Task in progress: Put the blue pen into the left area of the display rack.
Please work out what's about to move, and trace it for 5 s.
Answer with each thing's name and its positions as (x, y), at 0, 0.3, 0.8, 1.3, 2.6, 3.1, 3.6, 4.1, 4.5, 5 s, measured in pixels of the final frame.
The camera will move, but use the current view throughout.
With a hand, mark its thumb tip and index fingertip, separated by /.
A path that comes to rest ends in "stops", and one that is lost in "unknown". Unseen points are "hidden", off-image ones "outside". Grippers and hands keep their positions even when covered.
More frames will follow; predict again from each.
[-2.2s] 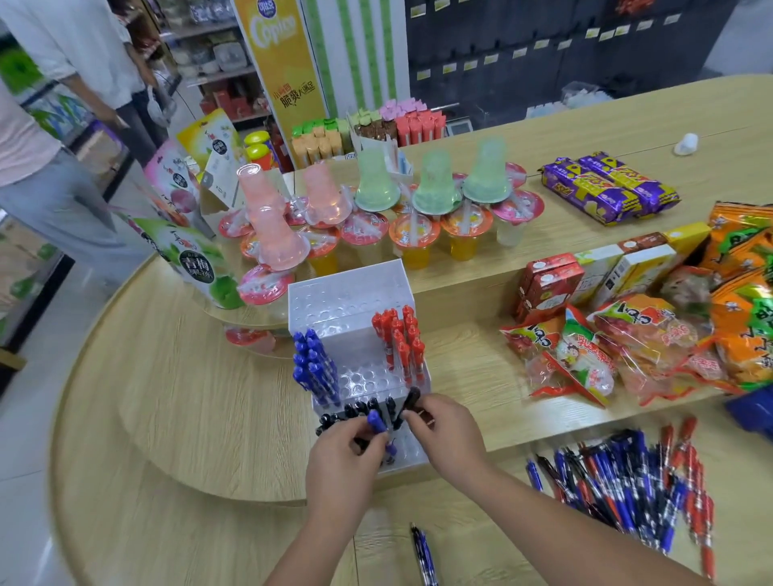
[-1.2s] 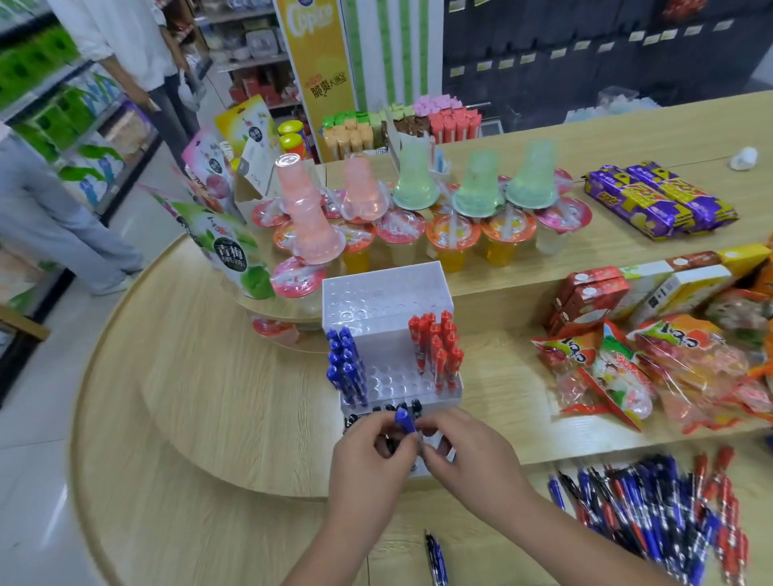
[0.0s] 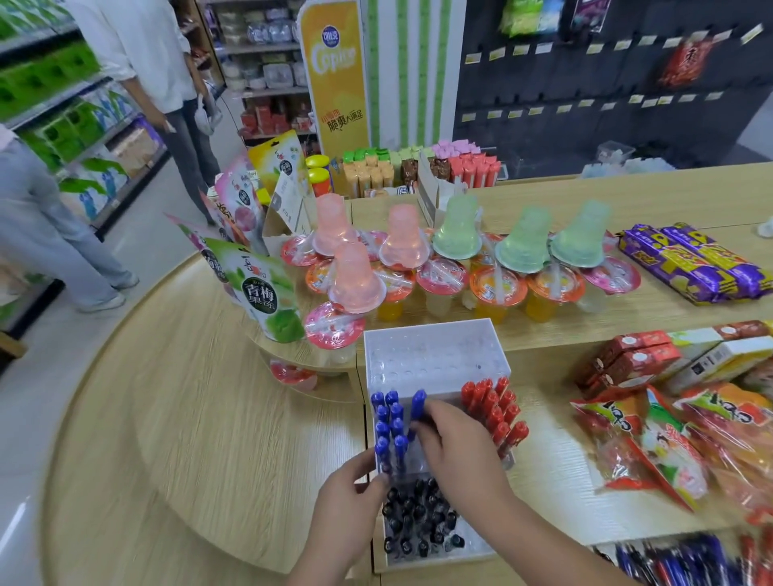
blue pen: outside outside outside outside outside (531, 569) (448, 432) (416, 409) (411, 412) (411, 421)
black pen: outside outside outside outside outside (461, 585) (418, 532) (364, 446) (364, 445) (368, 455)
left hand: (387, 473)/(395, 451) (388, 469)/(394, 451) (387, 472)/(393, 450) (357, 491)/(365, 475) outside outside (425, 529)/(430, 509) (380, 462)/(394, 463) (382, 462)/(392, 450) (388, 473)/(392, 452)
right hand: (415, 421)/(404, 418) (413, 408)/(404, 404) (404, 411)/(402, 407) (458, 463)/(446, 435) outside (525, 574)/(529, 569) (445, 435)/(448, 430) (410, 413)/(409, 406) (406, 421)/(408, 416) (431, 445)/(428, 428)

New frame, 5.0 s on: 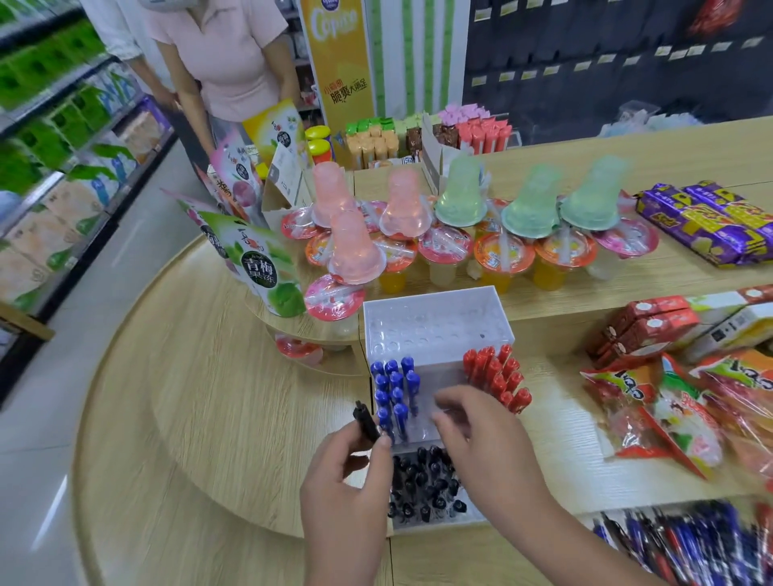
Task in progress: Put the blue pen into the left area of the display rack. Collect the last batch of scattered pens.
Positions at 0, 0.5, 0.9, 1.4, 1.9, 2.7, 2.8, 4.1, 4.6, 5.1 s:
black pen: (366, 423) (514, 442) (500, 480) (479, 491) (476, 490) hidden hidden hidden hidden hidden
bunch of red, blue and black pens: (682, 544) (682, 544) (682, 544) (682, 544) (682, 544) (682, 544) (682, 544) (753, 545) outside outside
left hand: (386, 440)/(390, 420) (485, 445)/(488, 434) (444, 501)/(439, 475) (443, 509)/(436, 479) (441, 515)/(435, 482) (619, 563)/(609, 543) (644, 579)/(624, 552) (753, 541)/(707, 509) outside/(753, 511) outside
right hand: (431, 413)/(428, 397) (509, 466)/(507, 455) (493, 491)/(497, 488) (475, 502)/(478, 496) (471, 494)/(469, 480) outside outside (759, 536)/outside outside outside

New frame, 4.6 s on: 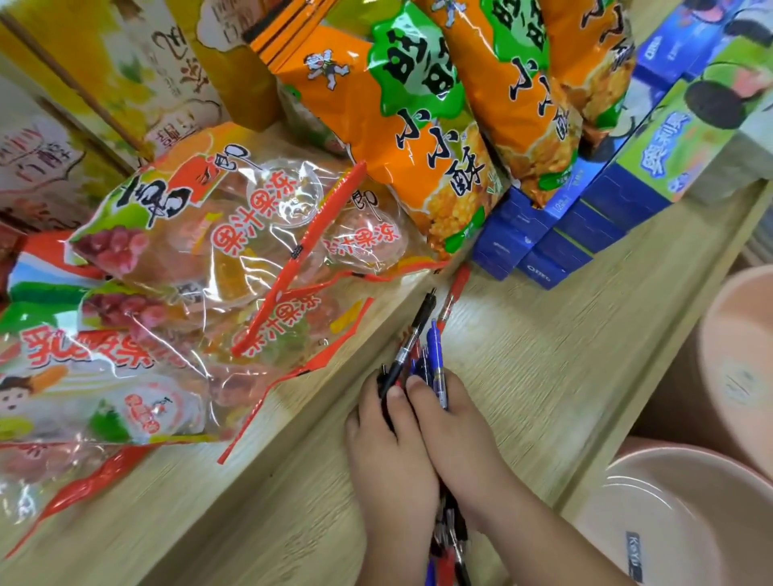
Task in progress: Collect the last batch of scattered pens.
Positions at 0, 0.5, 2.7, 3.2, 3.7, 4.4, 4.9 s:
bunch of red, blue and black pens: (420, 405) (437, 383) outside outside outside outside outside
left hand: (394, 391)/(388, 367) (408, 357)/(406, 328) outside outside outside outside outside
right hand: (412, 379)/(404, 384) (422, 358)/(405, 360) unknown

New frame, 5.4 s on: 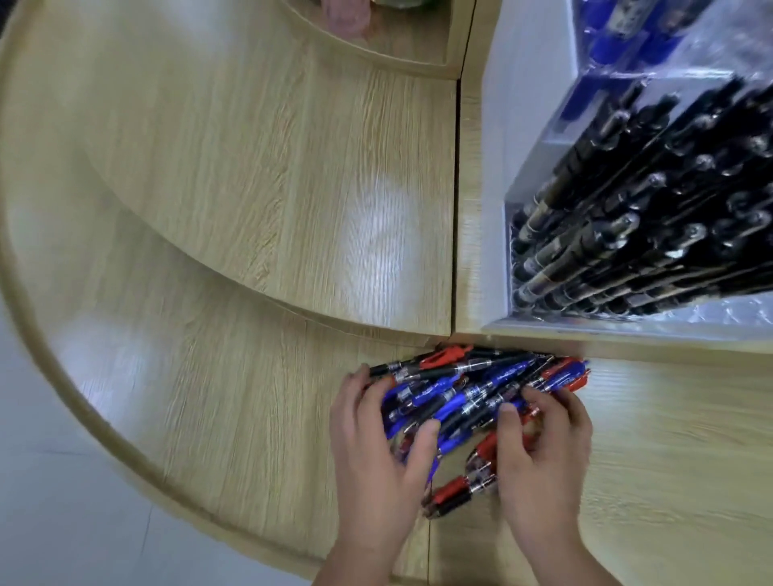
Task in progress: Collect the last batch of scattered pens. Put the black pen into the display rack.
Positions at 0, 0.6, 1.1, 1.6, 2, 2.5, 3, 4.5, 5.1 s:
black pen: hidden hidden hidden outside outside (764, 285) hidden hidden hidden
black pen: hidden hidden hidden (682, 554) hidden hidden hidden (766, 229) hidden
left hand: (428, 418)/(392, 377) (397, 440)/(408, 413) (445, 431)/(442, 408) outside/(758, 584) unknown
right hand: (507, 408)/(518, 388) (499, 401)/(495, 431) (505, 425)/(514, 432) outside outside (770, 286)/(732, 263) unknown

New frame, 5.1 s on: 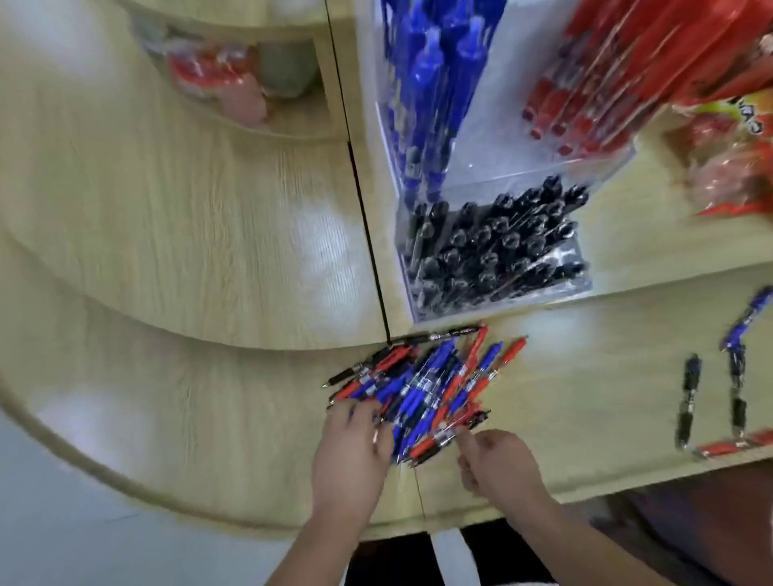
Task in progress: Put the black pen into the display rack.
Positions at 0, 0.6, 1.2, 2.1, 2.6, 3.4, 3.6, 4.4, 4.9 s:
black pen: (451, 437) (479, 431) (707, 238) (571, 233) hidden hidden hidden hidden hidden
black pen: hidden hidden (525, 300) (599, 177) (732, 110) (569, 255) (558, 263) hidden hidden
left hand: (385, 420)/(380, 400) (402, 404)/(400, 409) (537, 320)/(561, 297) (591, 228)/(605, 200) (682, 187)/(705, 159) (512, 295)/(517, 196) (506, 297)/(511, 198) (396, 422)/(391, 409) (418, 384)/(420, 373)
right hand: (457, 427)/(465, 471) (481, 408)/(487, 437) (685, 248)/(691, 244) (569, 237)/(564, 224) (717, 165)/(717, 165) (552, 277)/(583, 280) (553, 275)/(561, 274) (475, 404)/(475, 406) (434, 381)/(437, 390)

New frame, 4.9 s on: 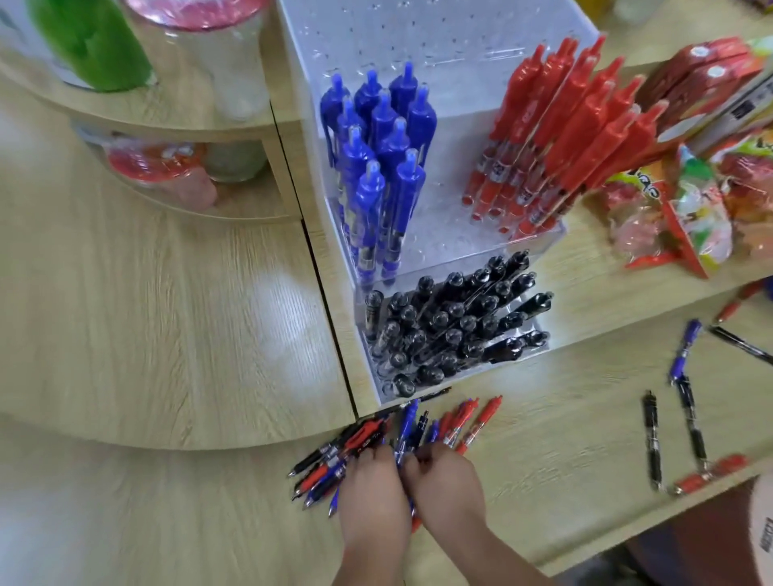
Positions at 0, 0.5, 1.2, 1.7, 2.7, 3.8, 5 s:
blue pen: (406, 431) (399, 445) (378, 438) (402, 274) (413, 269) (418, 246) (404, 191)
black pen: (418, 433) (415, 444) (629, 408) (549, 336) (580, 346) hidden hidden
left hand: (393, 458)/(393, 444) (399, 474)/(389, 501) (433, 557)/(447, 548) (492, 285)/(505, 266) (482, 274)/(518, 245) (398, 260)/(378, 204) (378, 505)/(378, 490)
right hand: (409, 453)/(413, 462) (404, 463)/(421, 481) (611, 427)/(637, 444) (552, 340)/(554, 350) (585, 341)/(575, 346) (450, 167)/(435, 186) (473, 491)/(474, 478)

